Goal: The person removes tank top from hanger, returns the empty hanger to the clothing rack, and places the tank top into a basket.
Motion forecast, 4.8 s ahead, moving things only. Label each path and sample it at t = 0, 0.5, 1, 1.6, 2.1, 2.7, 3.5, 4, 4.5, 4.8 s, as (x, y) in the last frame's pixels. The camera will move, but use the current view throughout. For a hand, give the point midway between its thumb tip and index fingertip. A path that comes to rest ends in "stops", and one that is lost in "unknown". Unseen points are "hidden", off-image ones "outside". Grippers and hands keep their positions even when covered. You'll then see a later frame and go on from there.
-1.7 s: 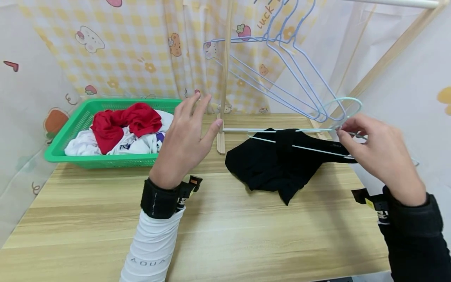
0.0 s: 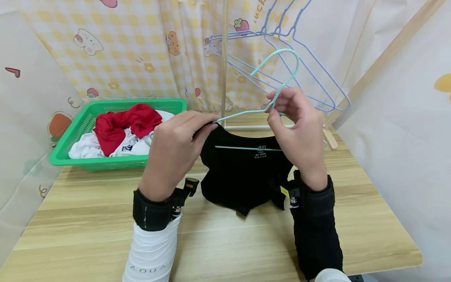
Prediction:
mint green hanger: (259, 125) (285, 119) (292, 118) (288, 109) (284, 108) (290, 95) (349, 86) (385, 71) (412, 59) (366, 62)
left hand: (215, 120) (196, 113) (179, 104) (196, 110) (222, 124) (222, 134) (217, 129) (216, 125) stops
right hand: (270, 104) (301, 95) (307, 93) (311, 89) (306, 89) (327, 88) (391, 64) unknown

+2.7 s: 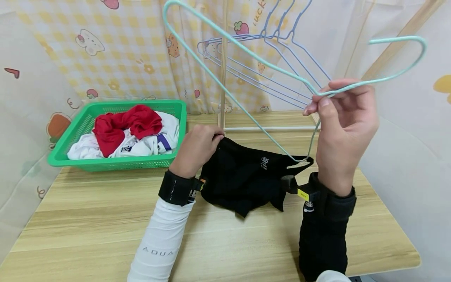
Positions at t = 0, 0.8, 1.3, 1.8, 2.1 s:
mint green hanger: (289, 98) (347, 90) (382, 75) (409, 63) (364, 65)
left hand: (221, 136) (217, 131) (215, 127) stops
right hand: (325, 91) (387, 68) unknown

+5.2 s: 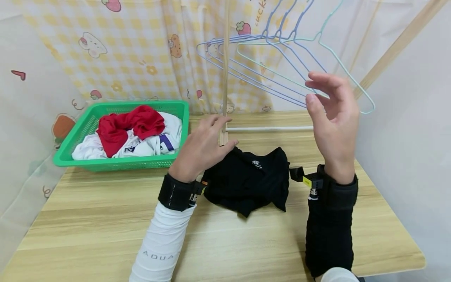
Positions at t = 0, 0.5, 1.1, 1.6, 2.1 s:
black tank top: (247, 179) (247, 179) (248, 180) (258, 189) (261, 182)
left hand: (232, 130) (268, 164) (261, 180) (267, 187) (262, 175)
right hand: (310, 85) (325, 83) (328, 85) (318, 85) (312, 86)

